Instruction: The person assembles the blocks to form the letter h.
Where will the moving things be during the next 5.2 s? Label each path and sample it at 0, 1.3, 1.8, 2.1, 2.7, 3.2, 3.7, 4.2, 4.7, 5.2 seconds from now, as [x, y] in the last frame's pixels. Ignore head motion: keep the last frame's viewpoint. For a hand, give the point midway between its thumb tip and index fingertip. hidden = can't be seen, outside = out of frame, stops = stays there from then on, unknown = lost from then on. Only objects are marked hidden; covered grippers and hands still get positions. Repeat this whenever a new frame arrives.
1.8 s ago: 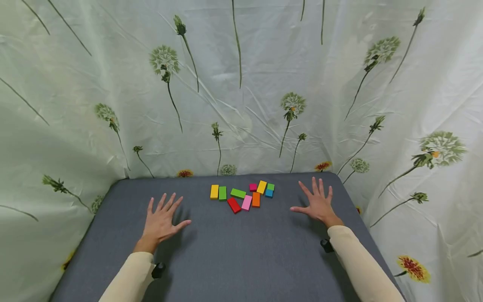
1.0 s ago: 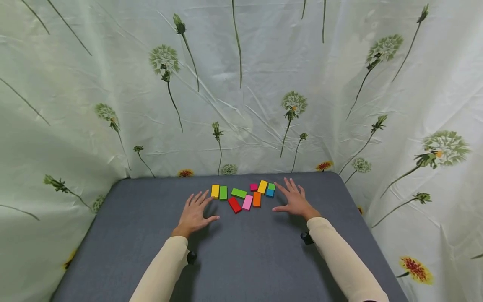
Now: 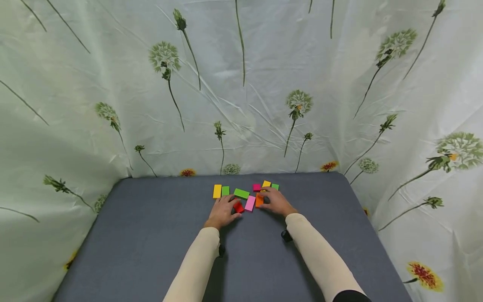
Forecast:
red rectangular block: [239, 207] [233, 209] [216, 234] [212, 244] [207, 254] stops
left hand: [239, 209] [234, 215] [216, 241] [211, 252] [207, 262] [207, 260] [206, 259] [207, 257] stops

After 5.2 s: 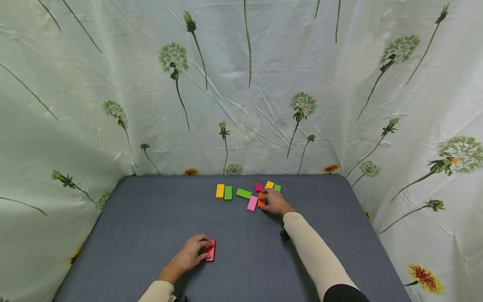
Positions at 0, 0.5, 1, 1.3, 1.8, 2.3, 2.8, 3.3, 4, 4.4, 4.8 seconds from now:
orange rectangular block: [262, 200] [263, 201] [253, 205] [238, 211] [217, 223] [213, 228] stops
right hand: [258, 205] [259, 204] [248, 207] [234, 213] [212, 225] [209, 230] [207, 231] [207, 233] [207, 233] [222, 209] [226, 197]

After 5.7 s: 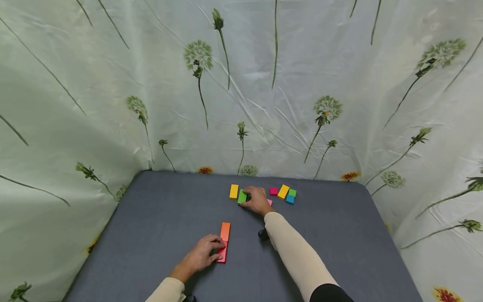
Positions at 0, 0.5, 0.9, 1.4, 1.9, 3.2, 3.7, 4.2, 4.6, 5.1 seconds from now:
green rectangular block: [242, 196] [231, 206] [227, 213] stops
right hand: [239, 199] [227, 209] [223, 217] [223, 218] [223, 218] [229, 198] [231, 196] [229, 200] stops

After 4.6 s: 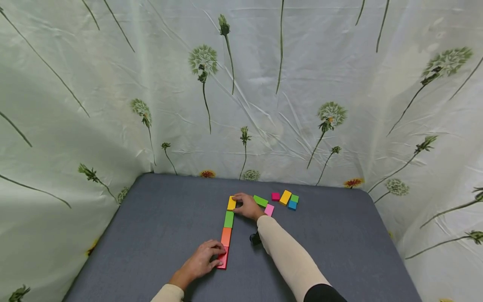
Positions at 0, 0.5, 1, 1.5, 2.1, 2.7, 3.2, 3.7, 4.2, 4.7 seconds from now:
green rectangular block: [260, 200] [260, 200] [260, 200] [260, 200] [259, 201] [258, 202] [259, 205] [267, 228] [268, 240] [268, 246]
right hand: [229, 206] [229, 207] [229, 206] [229, 206] [251, 201] [252, 203] [253, 207] [261, 229] [261, 242] [260, 248]

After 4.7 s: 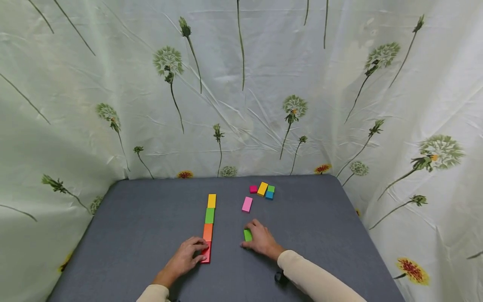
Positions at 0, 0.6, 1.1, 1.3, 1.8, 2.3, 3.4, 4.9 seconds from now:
green rectangular block: [248, 236] [248, 243] [247, 249] stops
pink rectangular block: [247, 204] [247, 204] [247, 204] [247, 204] [247, 204] [247, 204] [246, 208] [246, 230]
right hand: [240, 239] [243, 246] [242, 252] [242, 253] [242, 253] [245, 223] [243, 211] [242, 233]

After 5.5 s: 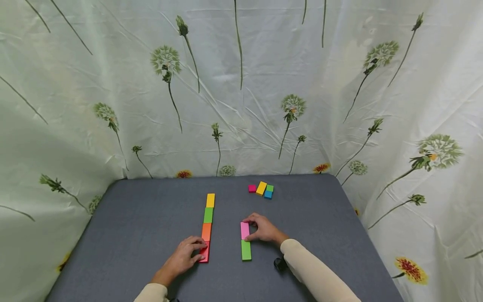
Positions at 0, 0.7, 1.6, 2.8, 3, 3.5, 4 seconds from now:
yellow rectangular block: [261, 188] [261, 188] [261, 188] [255, 191] [251, 196] [236, 208] [224, 218]
right hand: [241, 233] [241, 233] [259, 190] [253, 193] [249, 198] [234, 211] [222, 220]

